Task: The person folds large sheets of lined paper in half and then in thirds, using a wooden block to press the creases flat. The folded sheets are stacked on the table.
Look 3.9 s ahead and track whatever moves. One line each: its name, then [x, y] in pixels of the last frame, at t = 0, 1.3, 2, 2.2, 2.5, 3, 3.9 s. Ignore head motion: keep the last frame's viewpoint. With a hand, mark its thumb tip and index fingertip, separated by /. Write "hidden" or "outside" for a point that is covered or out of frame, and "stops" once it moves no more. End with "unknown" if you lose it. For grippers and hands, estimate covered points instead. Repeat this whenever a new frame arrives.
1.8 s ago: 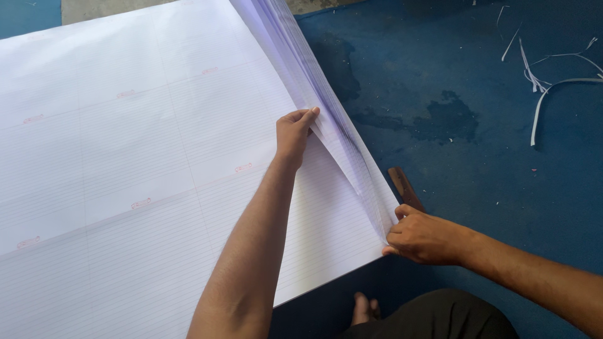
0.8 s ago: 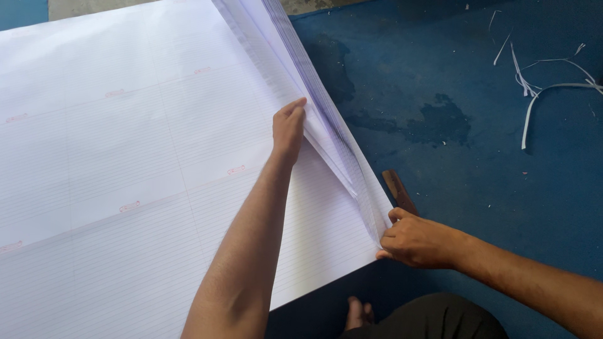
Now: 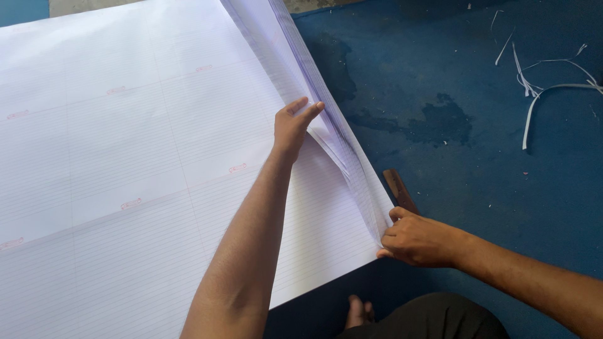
left hand: [322, 104]/[306, 102] [325, 98]/[308, 102] [327, 104]/[312, 99] [325, 105]/[311, 99] [319, 111]/[314, 101] [321, 96]/[317, 101] [323, 108]/[319, 112]

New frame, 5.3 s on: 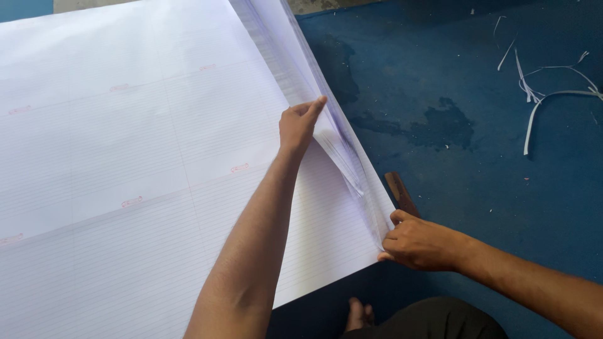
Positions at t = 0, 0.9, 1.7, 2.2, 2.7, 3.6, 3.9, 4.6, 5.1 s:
bunch of large lined paper sheets: [167, 163] [167, 163] [170, 162] [185, 164] [206, 165] [206, 168] [207, 168] [214, 168] [222, 171]
left hand: [323, 102]/[317, 108] [306, 103]/[310, 118] [317, 96]/[283, 84] [313, 106]/[308, 100] [387, 211]/[393, 255] [103, 315]/[121, 304] outside outside outside
right hand: [380, 262]/[402, 259] [395, 254]/[420, 240] [342, 164]/[353, 153] [360, 167]/[360, 152] [381, 164]/[380, 150] [389, 170]/[391, 154] [384, 173]/[388, 162] [365, 146]/[385, 129] [357, 114]/[372, 105]

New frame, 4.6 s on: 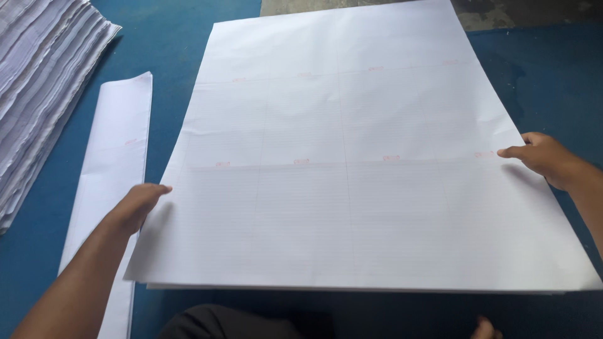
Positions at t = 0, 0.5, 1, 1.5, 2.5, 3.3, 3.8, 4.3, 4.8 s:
bunch of large lined paper sheets: [344, 146] [346, 152] [347, 146] [349, 146] [327, 67] outside outside outside [324, 109]
left hand: [170, 187]/[161, 194] [187, 142]/[182, 142] [201, 107]/[186, 105] [214, 103]/[198, 107] outside outside outside/[175, 8] outside [126, 20]/[117, 26]
right hand: [497, 152]/[525, 140] [492, 120]/[511, 113] [487, 78]/[510, 83] [464, 81]/[490, 72] outside outside outside outside outside

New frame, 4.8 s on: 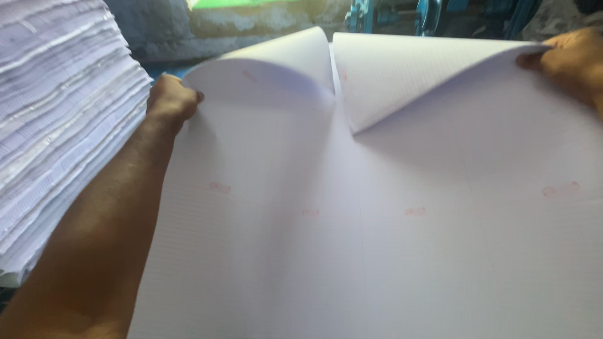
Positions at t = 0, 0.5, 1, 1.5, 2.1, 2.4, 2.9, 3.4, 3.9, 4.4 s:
bunch of large lined paper sheets: [363, 184] [375, 218] [382, 216] [378, 214] [375, 216] [382, 213] [402, 214] [406, 220] [391, 215] [395, 217]
left hand: [201, 96]/[192, 98] [237, 158]/[234, 162] [246, 177]/[233, 180] [237, 175]/[227, 176] [218, 200]/[216, 202] [224, 200]/[223, 200] [249, 196]/[246, 199] [272, 204]/[271, 206] [284, 198]/[278, 190] [328, 187]/[321, 199]
right hand: [519, 55]/[524, 57] [517, 150]/[520, 150] [530, 172]/[542, 176] [519, 177]/[525, 180] [546, 223]/[554, 236] [550, 201]/[551, 218] [538, 163]/[547, 170] [431, 159]/[439, 159] [369, 183]/[373, 184] [330, 202]/[335, 205]

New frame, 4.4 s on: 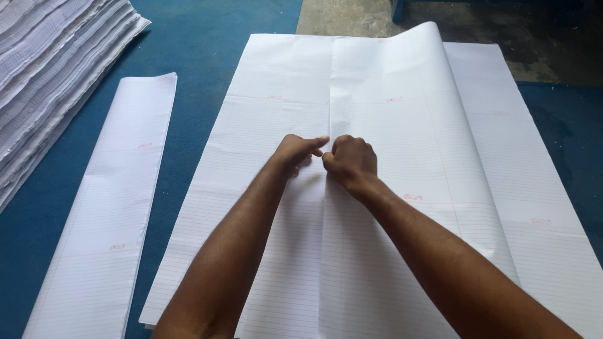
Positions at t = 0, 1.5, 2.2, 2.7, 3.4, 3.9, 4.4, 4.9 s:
bunch of large lined paper sheets: [400, 174] [377, 178] [365, 172] [365, 172] [362, 173] [362, 175] [360, 177] [355, 173]
left hand: [327, 140]/[318, 154] [293, 155]/[285, 153] [285, 152]/[275, 152] [280, 154]/[275, 153] [276, 157]/[274, 158] [276, 156]/[271, 157] [289, 155]/[289, 153] [317, 175]/[303, 150]
right hand: [329, 156]/[334, 160] [349, 194]/[348, 187] [428, 161]/[446, 139] [425, 164]/[444, 141] [430, 162]/[440, 140] [429, 164]/[440, 142] [422, 165]/[437, 144] [433, 154]/[435, 140]

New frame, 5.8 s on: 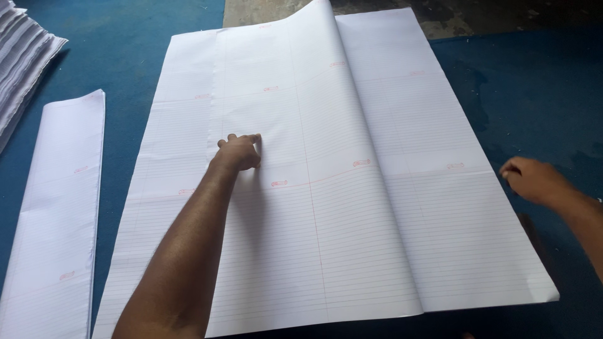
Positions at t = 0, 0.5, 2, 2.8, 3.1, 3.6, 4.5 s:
dark wooden block: [536, 240] [534, 238] [361, 97] [340, 117] [345, 112] [346, 89] [338, 60]
left hand: [255, 167]/[258, 136] [254, 168]/[257, 137] [284, 161]/[266, 138] [282, 163]/[272, 121] [280, 163]/[271, 119] [279, 166]/[270, 121] [282, 174]/[272, 129]
right hand: [506, 174]/[507, 175] [523, 226]/[529, 225] [379, 108]/[381, 90] [357, 127]/[354, 116] [360, 121]/[356, 107] [361, 98]/[357, 85] [353, 69]/[351, 58]

